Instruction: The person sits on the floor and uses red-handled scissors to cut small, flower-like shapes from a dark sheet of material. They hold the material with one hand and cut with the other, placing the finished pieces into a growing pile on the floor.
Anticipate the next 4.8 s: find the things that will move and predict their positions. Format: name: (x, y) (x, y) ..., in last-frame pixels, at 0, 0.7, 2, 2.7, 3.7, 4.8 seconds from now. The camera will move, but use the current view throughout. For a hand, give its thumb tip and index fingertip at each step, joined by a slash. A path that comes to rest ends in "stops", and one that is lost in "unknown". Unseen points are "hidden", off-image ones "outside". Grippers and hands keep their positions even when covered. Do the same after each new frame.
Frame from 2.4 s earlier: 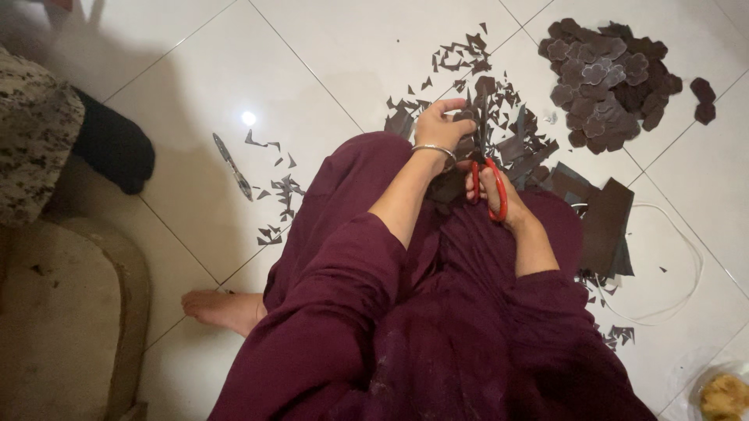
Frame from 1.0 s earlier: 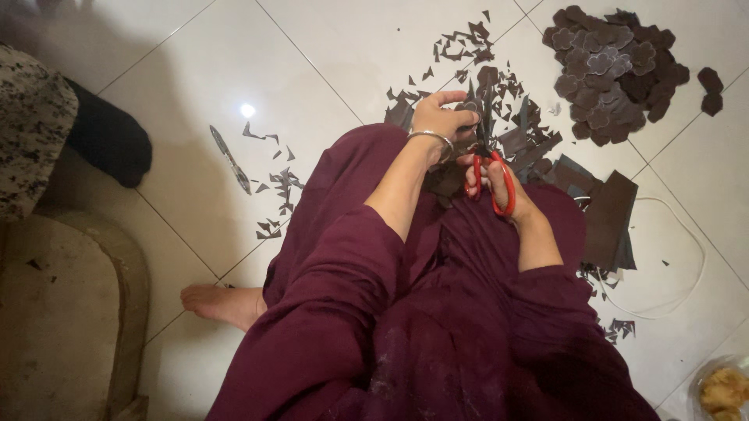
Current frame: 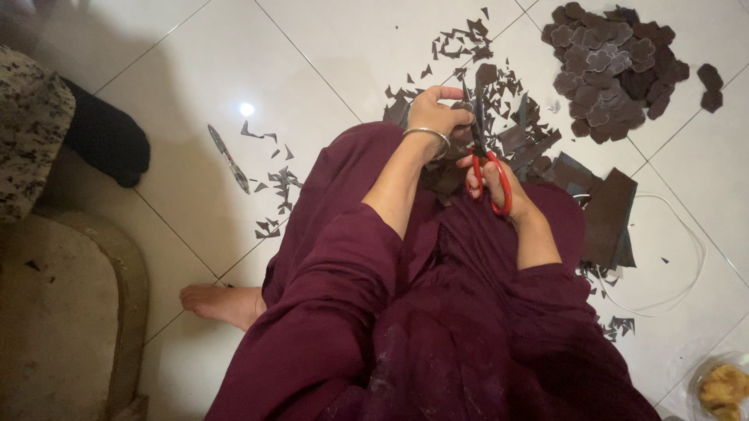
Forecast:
red-handled scissors: (481, 147) (484, 146) (484, 146) (479, 149) (505, 137) (490, 140)
dark flower-shaped cutout: (463, 109) (465, 109) (468, 111) (455, 107) (479, 130) (474, 101)
left hand: (470, 118)/(462, 98) (470, 116)/(463, 98) (472, 116)/(471, 102) (461, 119)/(453, 93) (488, 139)/(487, 122) (477, 110)/(475, 106)
right hand: (492, 163)/(463, 166) (499, 161)/(471, 174) (502, 163)/(463, 167) (494, 160)/(464, 173) (489, 156)/(488, 161) (501, 158)/(471, 152)

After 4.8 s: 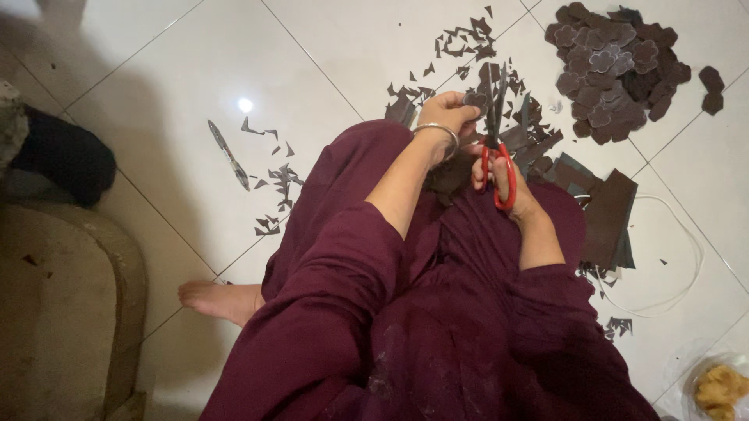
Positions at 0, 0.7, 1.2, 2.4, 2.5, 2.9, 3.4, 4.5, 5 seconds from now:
red-handled scissors: (491, 139) (490, 141) (490, 141) (491, 142) (491, 142) (489, 142) (491, 143) (511, 136) (544, 138)
dark flower-shaped cutout: (475, 101) (475, 99) (479, 103) (479, 100) (479, 100) (476, 100) (480, 110) (486, 115) (498, 140)
left hand: (478, 109)/(476, 105) (480, 107)/(477, 106) (482, 110)/(478, 111) (483, 106)/(474, 110) (482, 106)/(473, 108) (480, 108)/(472, 111) (487, 116)/(477, 118) (484, 115)/(476, 118) (492, 144)/(486, 144)
right hand: (502, 157)/(472, 152) (506, 164)/(468, 153) (506, 166)/(466, 153) (512, 165)/(468, 160) (511, 165)/(469, 161) (511, 165)/(465, 162) (513, 163)/(467, 162) (508, 151)/(482, 152) (504, 152)/(506, 143)

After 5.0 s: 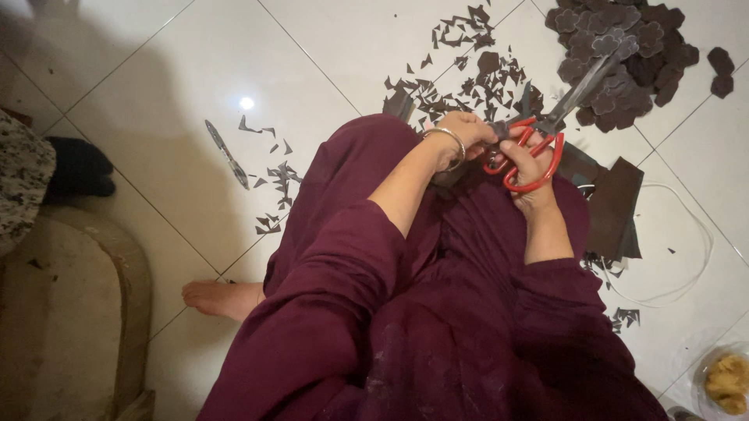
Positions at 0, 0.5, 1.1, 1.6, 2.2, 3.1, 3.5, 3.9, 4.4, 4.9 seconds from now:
red-handled scissors: (547, 127) (513, 120) (557, 126) (559, 126) (559, 126) (499, 129) (490, 132) (490, 134) (491, 132) (525, 123)
dark flower-shaped cutout: (500, 131) (486, 101) (506, 134) (510, 133) (514, 128) (482, 112) (469, 97) (472, 96) (478, 98) (479, 95)
left hand: (494, 135)/(488, 135) (482, 102)/(479, 103) (495, 127)/(495, 131) (483, 71)/(509, 44) (510, 121)/(504, 93) (481, 106)/(483, 97) (478, 105)/(479, 81) (478, 106)/(472, 79) (482, 106)/(476, 90) (488, 102)/(489, 91)
right hand: (506, 143)/(508, 133) (513, 142)/(484, 137) (513, 140)/(522, 126) (514, 144)/(526, 128) (513, 141)/(522, 127) (512, 141)/(476, 145) (503, 140)/(466, 151) (501, 142)/(462, 150) (507, 141)/(472, 157) (549, 131)/(494, 143)

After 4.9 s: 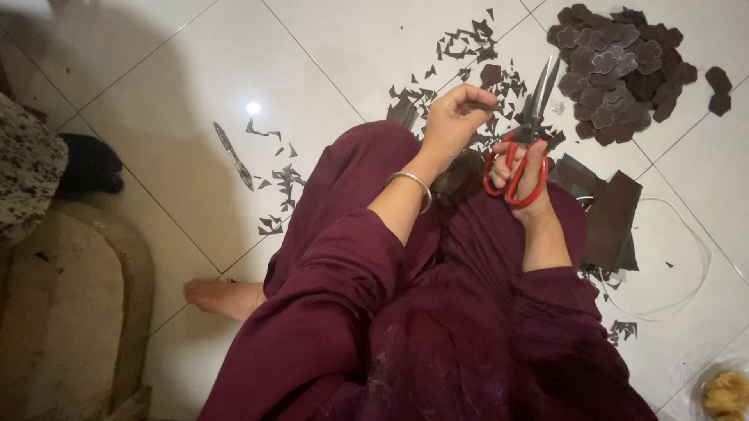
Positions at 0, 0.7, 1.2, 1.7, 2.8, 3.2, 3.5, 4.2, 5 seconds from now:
red-handled scissors: (525, 134) (504, 140) (504, 141) (491, 145) stops
left hand: (489, 113)/(491, 102) (485, 112)/(487, 117) (480, 117)/(477, 112) (484, 117)/(475, 123) (486, 118)/(478, 127) (485, 120)/(479, 124) (485, 121)/(481, 124) (487, 120)/(477, 125) (487, 123)/(477, 128)
right hand: (549, 143)/(496, 154) (517, 151)/(474, 154) (518, 151)/(472, 156) (502, 164)/(465, 159) (510, 163)/(465, 167) (512, 162)/(470, 172) (513, 159)/(474, 174) (510, 160)/(470, 173) (508, 157)/(479, 177)

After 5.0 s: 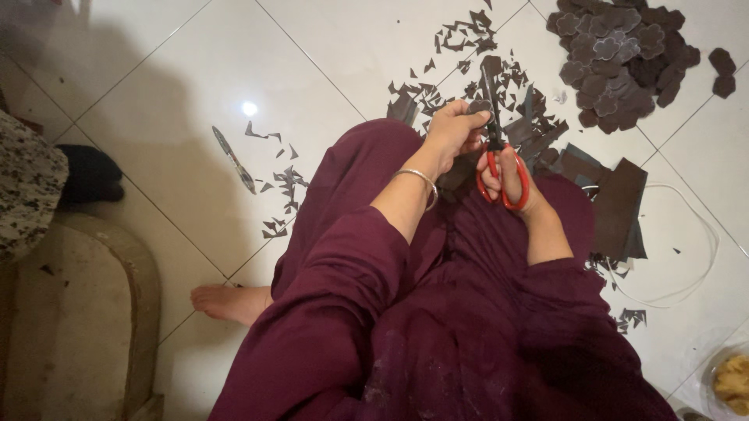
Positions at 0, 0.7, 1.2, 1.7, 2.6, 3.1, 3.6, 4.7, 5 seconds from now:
red-handled scissors: (496, 139) (569, 128) (639, 103) (539, 130) (502, 134) (503, 134) (506, 135) (499, 137) (499, 137)
dark flower-shaped cutout: (480, 109) (526, 140) hidden hidden hidden hidden hidden hidden hidden
left hand: (488, 114)/(478, 120) (468, 133)/(475, 114) (471, 162)/(468, 139) (471, 145)/(468, 136) (485, 98)/(477, 93) (494, 103)/(485, 98) (494, 107)/(483, 102) (482, 96)/(475, 83) (482, 95)/(477, 81)
right hand: (511, 148)/(481, 170) (529, 124)/(535, 128) (579, 105)/(589, 111) (501, 148)/(507, 145) (498, 146)/(485, 143) (508, 151)/(486, 153) (514, 149)/(489, 160) (512, 152)/(481, 157) (513, 153)/(481, 158)

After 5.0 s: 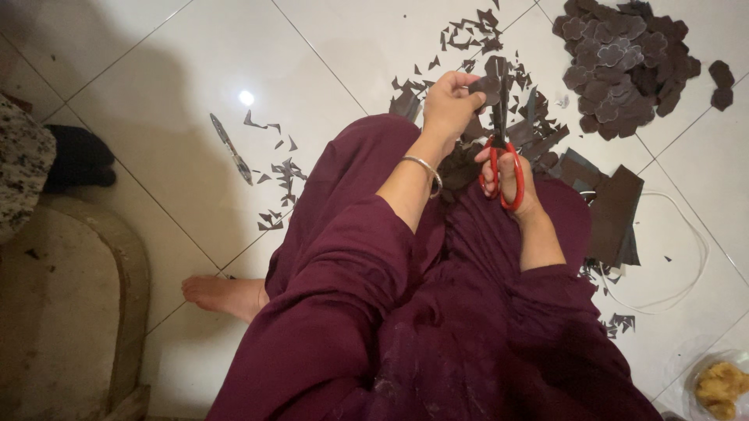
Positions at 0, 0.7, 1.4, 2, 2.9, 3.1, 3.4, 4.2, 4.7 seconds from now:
right hand: (513, 155)/(479, 159) (514, 154)/(478, 161) (520, 151)/(475, 160) (524, 152)/(483, 166) (514, 160)/(466, 151) (515, 160)/(465, 152) (515, 161)/(464, 151) (517, 159)/(470, 158) (516, 161)/(466, 157)

